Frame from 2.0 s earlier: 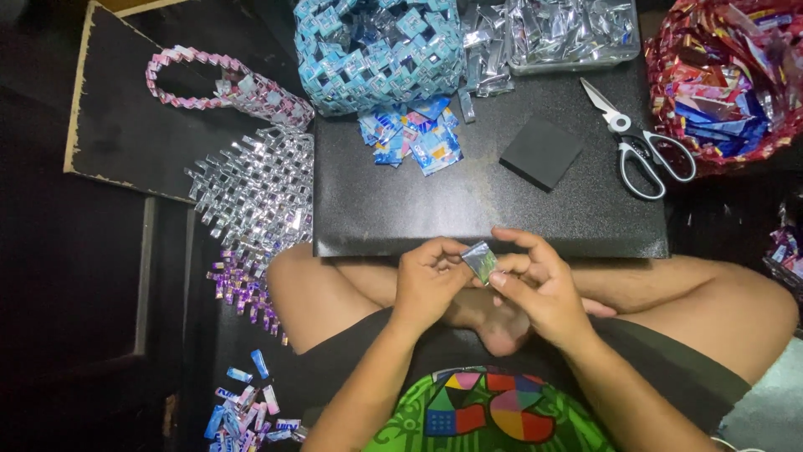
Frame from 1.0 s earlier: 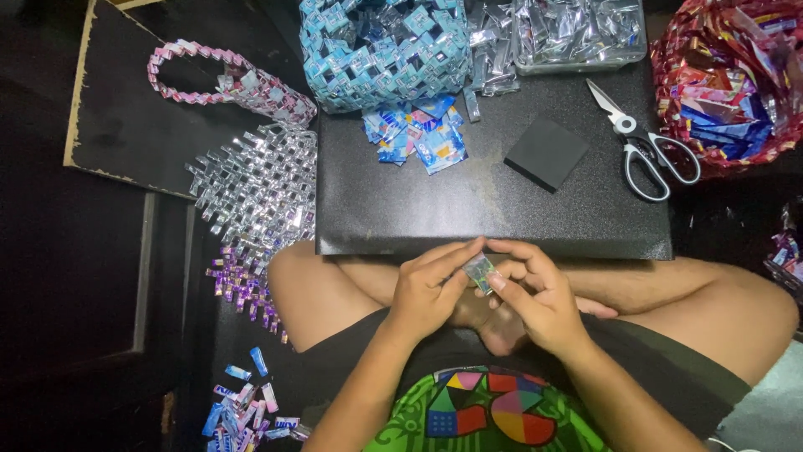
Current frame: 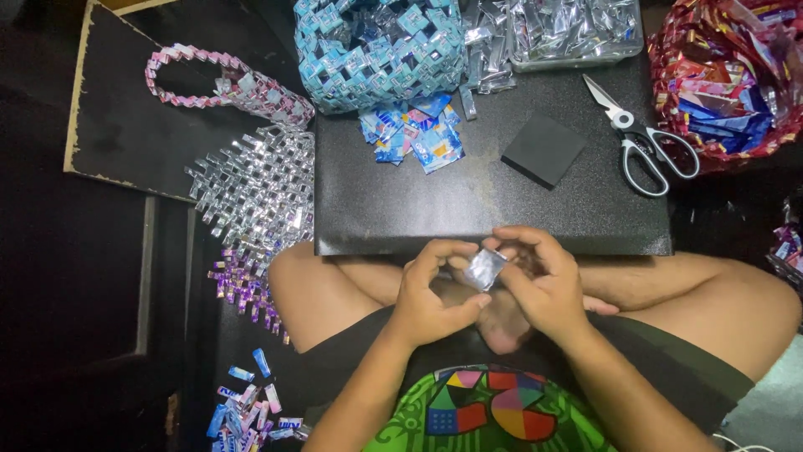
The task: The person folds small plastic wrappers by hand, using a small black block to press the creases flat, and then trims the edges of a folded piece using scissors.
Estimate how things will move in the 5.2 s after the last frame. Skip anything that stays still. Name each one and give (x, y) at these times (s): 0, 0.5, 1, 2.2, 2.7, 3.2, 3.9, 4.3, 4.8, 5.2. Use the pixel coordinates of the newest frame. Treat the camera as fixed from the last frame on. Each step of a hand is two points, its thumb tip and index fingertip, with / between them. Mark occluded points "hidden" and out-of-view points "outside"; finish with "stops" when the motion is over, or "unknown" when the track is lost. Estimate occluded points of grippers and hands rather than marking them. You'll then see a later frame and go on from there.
silver foil wrapper: (484, 267) (504, 265) (499, 268) (480, 259) (499, 289) (513, 299) (514, 282) (493, 286) (507, 278) (516, 269)
left hand: (496, 297)/(478, 248) (510, 296)/(491, 262) (507, 294)/(473, 287) (468, 260)/(470, 249) (482, 301)/(487, 258) (486, 310)/(481, 288) (507, 317)/(478, 296) (477, 290)/(461, 280) (507, 301)/(485, 273) (510, 298)/(501, 284)
right hand: (495, 266)/(496, 232) (523, 254)/(495, 238) (507, 253)/(507, 249) (526, 258)/(508, 229) (515, 281)/(495, 256) (526, 308)/(539, 266) (533, 278)/(524, 239) (504, 284)/(507, 271) (520, 269)/(508, 243) (527, 239)/(533, 273)

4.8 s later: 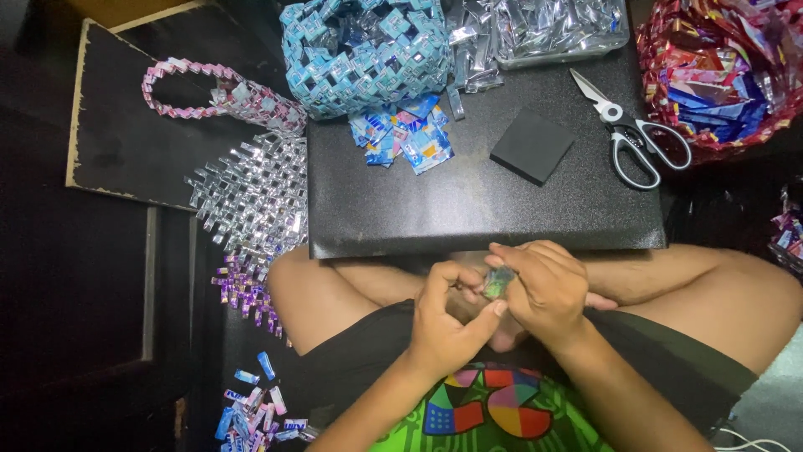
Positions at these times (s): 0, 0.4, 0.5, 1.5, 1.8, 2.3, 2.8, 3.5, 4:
silver foil wrapper: (497, 282) (506, 273) (502, 274) (492, 259) (499, 264) (491, 263) (482, 258) (485, 255) (488, 227)
left hand: (498, 305)/(474, 278) (501, 302)/(492, 288) (494, 301)/(488, 289) (487, 277)/(477, 274) (500, 290)/(489, 290) (494, 281)/(482, 278) (489, 275)/(471, 256) (466, 256)/(466, 240) (469, 240)/(473, 232)
right hand: (511, 272)/(497, 247) (516, 243)/(524, 276) (505, 248)/(515, 268) (496, 271)/(481, 245) (508, 254)/(493, 243) (500, 258)/(489, 247) (500, 267)/(497, 245) (504, 263)/(502, 244) (508, 224)/(505, 231)

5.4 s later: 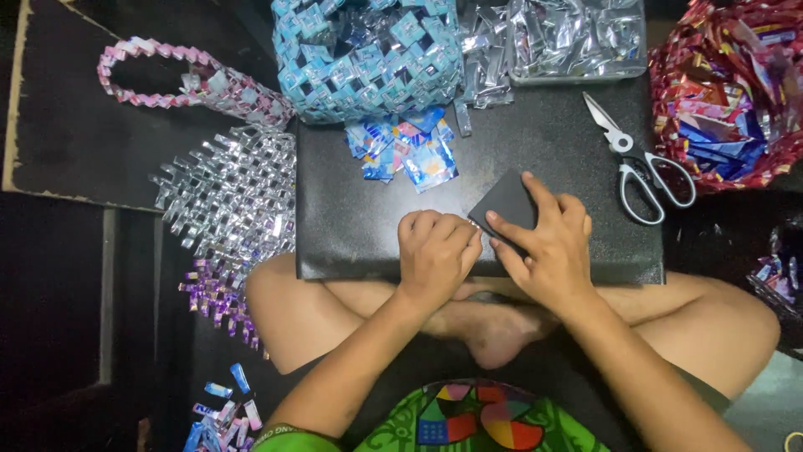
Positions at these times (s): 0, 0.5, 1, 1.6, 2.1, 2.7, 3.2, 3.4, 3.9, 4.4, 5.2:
silver foil wrapper: (476, 226) (476, 217) (479, 223) (471, 215) (480, 227) (504, 196) (500, 201) (500, 223) (502, 197) hidden hidden
small black block: (508, 208) (549, 174) (554, 170) (519, 215) (514, 217) (559, 196) (586, 152) stops
blue wrapper with orange spot: (429, 166) (429, 166) (429, 166) (429, 166) (429, 166) (429, 166) (460, 205) (462, 210) (461, 209) (457, 211) (466, 194)
left hand: (480, 226)/(473, 233) (482, 229)/(466, 230) (462, 240)/(484, 200) (464, 223)/(467, 201) (475, 221)/(471, 223) (466, 219)/(462, 209) (462, 216)/(454, 191) (464, 216)/(457, 190) (464, 220)/(453, 187) (448, 212)/(454, 192) (473, 203)/(464, 172)
right hand: (493, 239)/(488, 220) (525, 195)/(536, 167) (536, 189)/(556, 162) (519, 244)/(493, 210) (523, 249)/(493, 223) (562, 229)/(547, 186) (483, 237)/(487, 203) (487, 265)/(491, 224) (513, 207)/(516, 198) (489, 144)/(489, 127) (479, 195)/(477, 172)

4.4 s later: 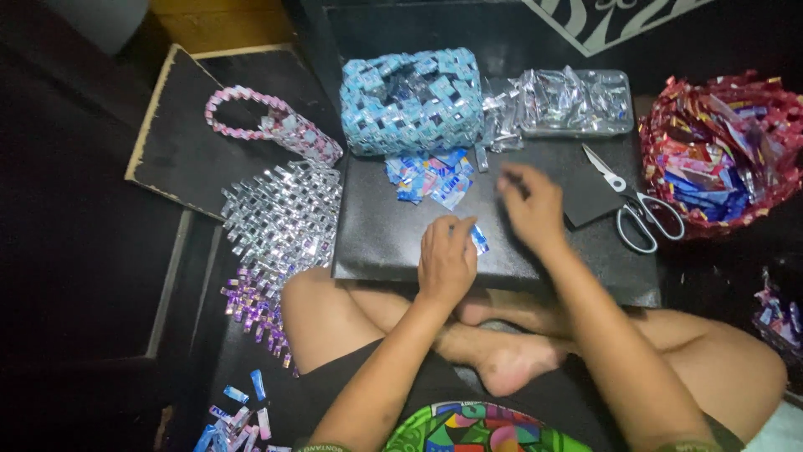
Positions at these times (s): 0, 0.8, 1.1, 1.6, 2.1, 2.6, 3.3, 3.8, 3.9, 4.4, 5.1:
blue wrapper with orange spot: (476, 239) (485, 224) (489, 226) (488, 208) (491, 213) (489, 221) (473, 205) (474, 211) (474, 212) (467, 203) (457, 184)
left hand: (468, 237)/(474, 221) (490, 231)/(483, 204) (491, 231)/(487, 204) (478, 218)/(478, 210) (489, 221)/(478, 226) (482, 228)/(486, 221) (477, 216)/(469, 207) (476, 222)/(470, 204) (479, 224)/(472, 207) (470, 209)/(468, 198) (516, 262)/(490, 231)
right hand: (504, 185)/(505, 172) (495, 226)/(494, 206) (506, 220)/(503, 206) (510, 222)/(514, 200) (504, 222)/(509, 204) (505, 220)/(512, 200) (506, 219)/(506, 215) (509, 230)/(513, 218) (511, 232)/(514, 220) (512, 224)/(513, 218) (540, 209)/(533, 206)

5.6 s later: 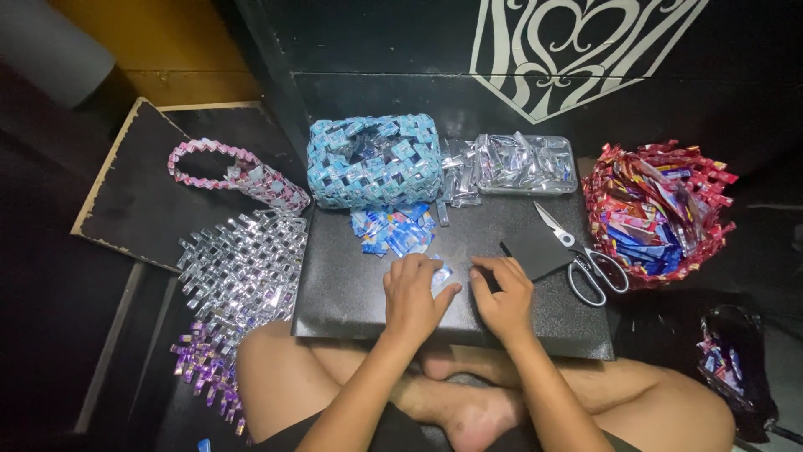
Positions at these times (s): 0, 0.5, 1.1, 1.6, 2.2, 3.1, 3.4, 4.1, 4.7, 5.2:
blue wrapper with white lettering: (442, 280) (451, 266) (441, 276) (440, 277) (445, 280) (456, 267) (455, 272) (458, 275) (461, 284) (463, 290)
left hand: (456, 288)/(442, 270) (449, 278)/(437, 266) (442, 283)/(442, 270) (450, 291)/(437, 270) (449, 287)/(428, 272) (443, 276)/(445, 273) (436, 277)/(438, 281) (442, 275)/(439, 274) (458, 310)/(461, 308) (461, 303)/(458, 300)
right hand: (477, 268)/(472, 264) (476, 267)/(471, 264) (462, 274)/(458, 273) (459, 278)/(456, 268) (462, 290)/(452, 271) (473, 282)/(463, 274) (466, 284)/(465, 285) (476, 286)/(480, 290) (479, 283)/(481, 276) (478, 284)/(479, 277)

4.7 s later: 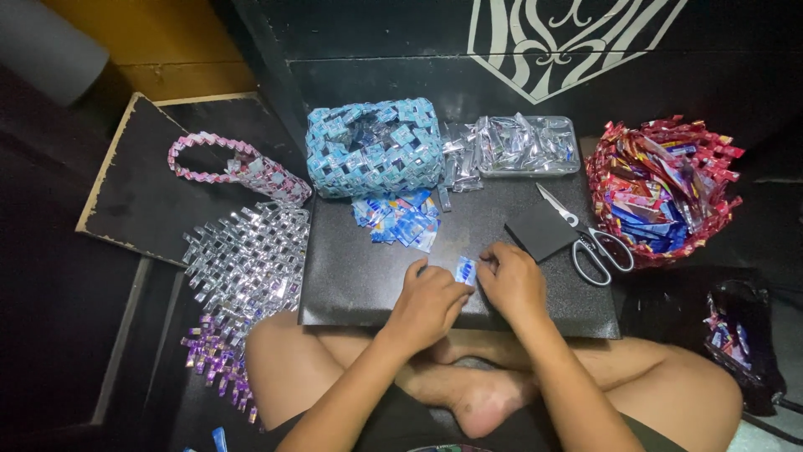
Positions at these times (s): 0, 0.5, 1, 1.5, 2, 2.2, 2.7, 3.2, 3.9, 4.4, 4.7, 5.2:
small black block: (542, 231) (542, 231) (542, 231) (516, 258) (501, 289) (499, 286) (499, 285) (498, 291) (501, 275) (501, 277) (509, 241) (506, 237)
left hand: (463, 296)/(466, 294) (465, 289)/(463, 286) (468, 291)/(467, 276) (464, 290)/(467, 264) (465, 291)/(470, 265) (463, 292)/(471, 265) (463, 291)/(467, 264) (464, 292)/(470, 265) (462, 294)/(468, 266) (461, 292)/(466, 266) (465, 290)/(472, 264) (466, 292)/(468, 259)
right hand: (484, 269)/(486, 262) (483, 270)/(484, 262) (489, 263)/(489, 253) (513, 287)/(520, 234) (503, 321)/(489, 288) (499, 318)/(487, 286) (502, 317)/(487, 287) (500, 324)/(485, 291) (503, 306)/(488, 275) (499, 315)/(486, 281) (498, 264)/(498, 233) (489, 278)/(480, 267)

